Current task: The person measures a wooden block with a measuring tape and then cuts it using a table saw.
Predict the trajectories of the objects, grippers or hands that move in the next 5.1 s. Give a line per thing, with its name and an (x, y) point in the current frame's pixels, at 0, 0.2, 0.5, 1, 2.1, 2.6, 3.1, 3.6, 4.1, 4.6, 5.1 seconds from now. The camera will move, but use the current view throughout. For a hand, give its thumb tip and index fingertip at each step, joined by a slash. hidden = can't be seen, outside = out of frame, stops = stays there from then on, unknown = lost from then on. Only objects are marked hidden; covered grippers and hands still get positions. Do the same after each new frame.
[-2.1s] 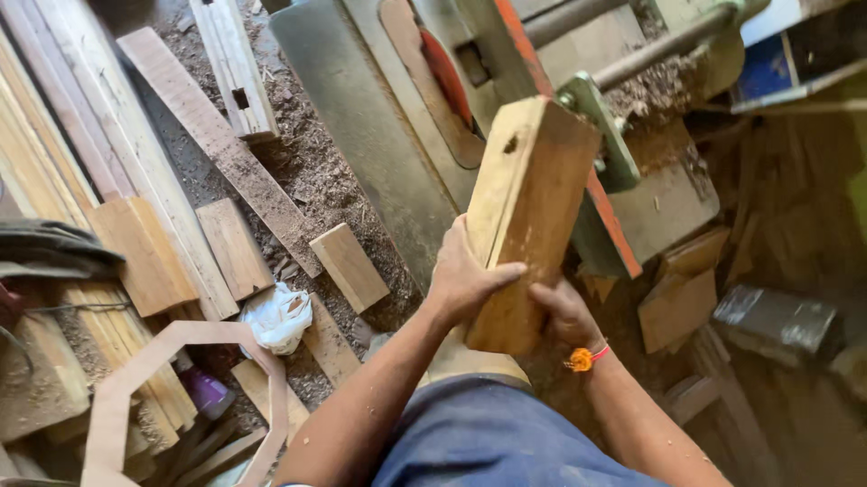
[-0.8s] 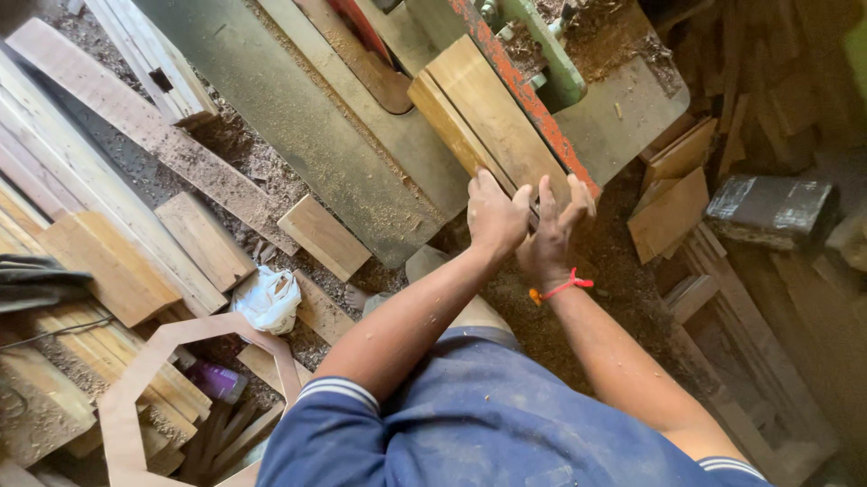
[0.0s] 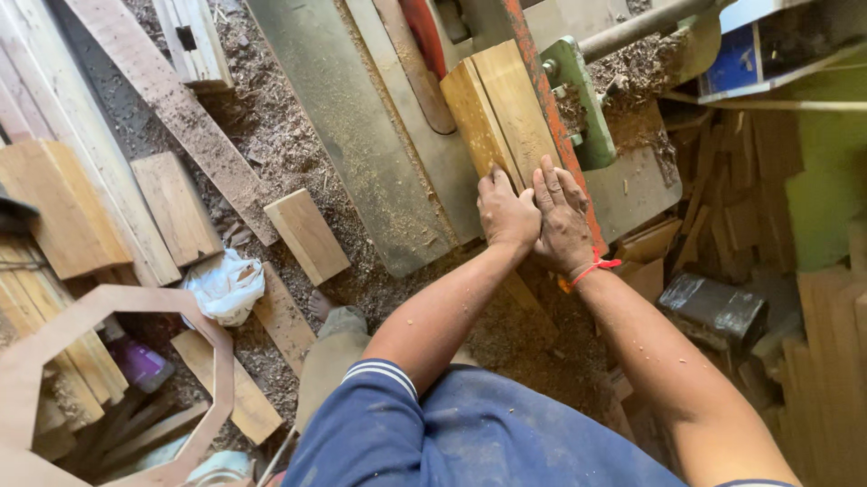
wooden block with a mortise hole: (501, 119) (503, 120) (506, 124) (505, 116) (490, 87) (489, 88) (489, 87) (489, 81) (486, 75) (480, 76) (475, 69)
left hand: (530, 189)/(490, 164) (528, 189)/(497, 176) (525, 186)/(509, 189) (517, 169)/(505, 173) (507, 146)/(490, 148) (507, 141)/(491, 145) (509, 142)/(492, 142) (520, 169)/(506, 166) (513, 157)/(499, 156) (495, 155)/(495, 148) (486, 173)/(484, 155)
right hand: (525, 219)/(538, 172) (529, 217)/(540, 170) (522, 226)/(538, 169) (514, 228)/(529, 161) (510, 192)/(520, 133) (530, 220)/(523, 137) (522, 185)/(520, 127) (525, 174)/(520, 124) (517, 141)/(515, 113) (487, 143)/(502, 90) (484, 121)/(484, 65)

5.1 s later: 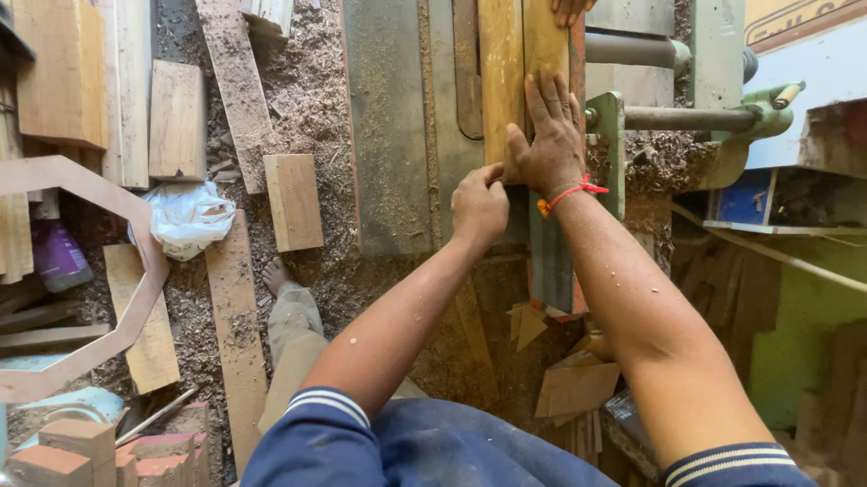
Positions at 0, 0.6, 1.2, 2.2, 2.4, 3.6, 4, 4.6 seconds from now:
wooden block with a mortise hole: (523, 74) (522, 68) (518, 57) (513, 31) (511, 27) outside outside outside
left hand: (495, 181)/(500, 164) (395, 144)/(394, 127) (342, 158)/(342, 146) (337, 168)/(333, 157) (349, 162)/(345, 159) (357, 148)/(342, 153) (354, 143)/(336, 148) (358, 147)/(350, 154)
right hand: (512, 129)/(533, 74) (514, 104)/(529, 49) (514, 78)/(528, 21) (511, 33)/outside (511, 23)/outside outside outside (324, 244)/(326, 246)

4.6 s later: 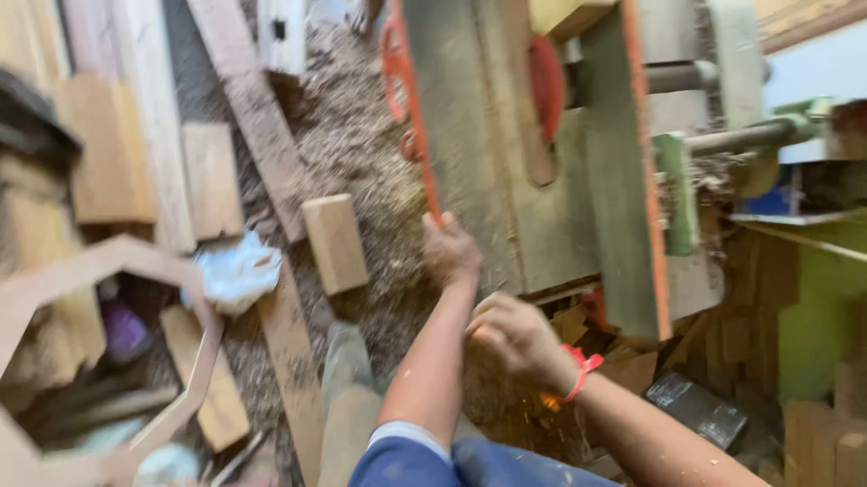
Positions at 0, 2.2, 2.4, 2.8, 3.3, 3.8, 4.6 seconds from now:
glued wooden block with a dark seam: (106, 152) (168, 180) (170, 183) (294, 324) (450, 385) (517, 387) (573, 444)
left hand: (451, 214)/(436, 217) (198, 200)/(159, 209) (187, 216)/(210, 213) (301, 412)/(336, 365) outside/(443, 452) outside/(480, 416) outside/(563, 440)

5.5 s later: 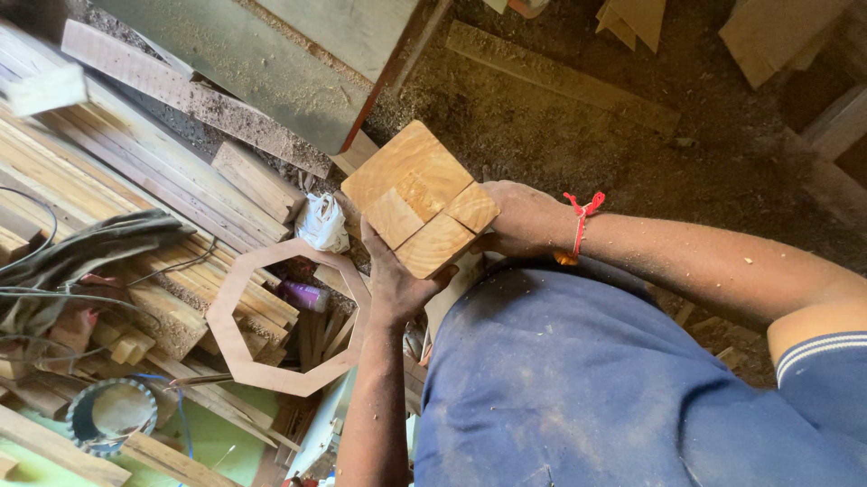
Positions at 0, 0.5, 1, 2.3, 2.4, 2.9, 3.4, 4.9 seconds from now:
glued wooden block with a dark seam: (417, 200) (407, 192) (405, 187) (377, 193) (375, 195) (369, 189) (360, 184) (377, 148)
left hand: (453, 267)/(365, 208) (455, 262)/(422, 214) (455, 256)/(402, 205) (356, 188)/(315, 151) (354, 188)/(318, 148) (392, 199)/(333, 164) (340, 197)/(337, 163) (346, 169)/(367, 146)
right hand: (471, 248)/(451, 220) (479, 241)/(458, 207) (478, 237)/(467, 211) (450, 250)/(425, 161) (449, 247)/(423, 163) (431, 224)/(403, 163) (419, 216)/(391, 157) (459, 120)/(438, 117)

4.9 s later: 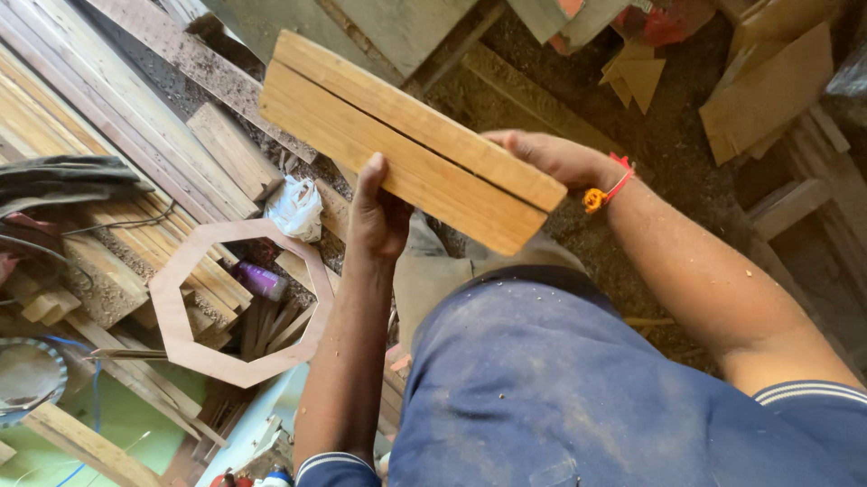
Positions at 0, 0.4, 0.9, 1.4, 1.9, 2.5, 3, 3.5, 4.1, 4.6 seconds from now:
glued wooden block with a dark seam: (409, 142) (415, 128) (424, 132) (377, 89) (375, 81) (417, 123) (374, 92) (366, 81) (350, 61) (333, 66)
left hand: (376, 156)/(394, 138) (339, 112)/(388, 109) (313, 94)/(367, 76) (303, 62)/(365, 53) (303, 57)/(365, 48) (306, 94)/(357, 79) (419, 132)/(356, 126) (423, 131)/(369, 123) (400, 132)/(323, 114) (376, 142)/(322, 122)
right hand: (503, 133)/(473, 126) (526, 130)/(474, 132) (553, 136)/(490, 117) (556, 130)/(483, 70) (551, 109)/(468, 81) (551, 174)/(502, 134) (498, 150)/(469, 144) (478, 144)/(455, 141) (445, 179)/(446, 144) (477, 180)/(460, 160)

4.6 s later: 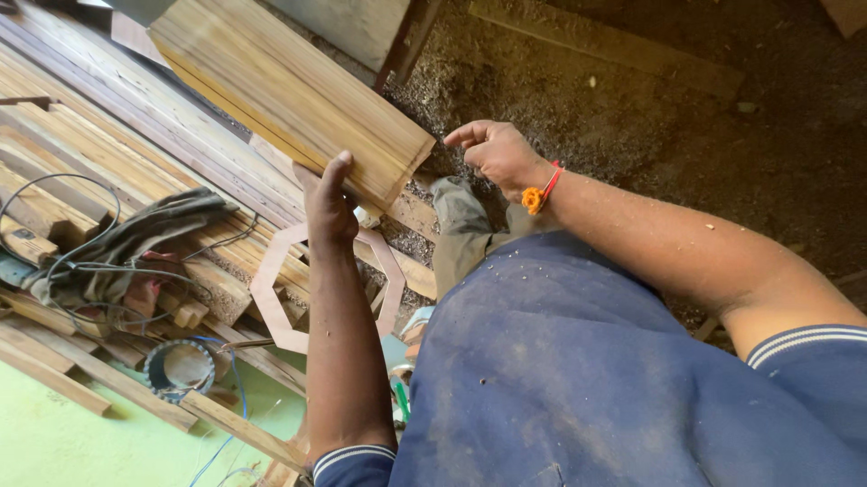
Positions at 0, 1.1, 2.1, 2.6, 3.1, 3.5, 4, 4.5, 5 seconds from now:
glued wooden block with a dark seam: (291, 95) (366, 131) (332, 119) (330, 128) (345, 147) (362, 147) (343, 142) (358, 145) (427, 168)
left hand: (344, 158)/(305, 145) (384, 207)/(402, 165) (358, 162)/(397, 148) (310, 160)/(354, 148) (310, 164)/(351, 151) (316, 159)/(366, 155) (317, 164)/(362, 153) (359, 182)/(390, 161) (441, 263)/(397, 184)
right hand: (467, 163)/(446, 146) (430, 193)/(425, 138) (423, 144)/(422, 124) (425, 150)/(407, 133) (413, 215)/(416, 135) (433, 206)/(417, 138) (432, 203)/(422, 138) (444, 230)/(429, 158) (490, 253)/(470, 209)

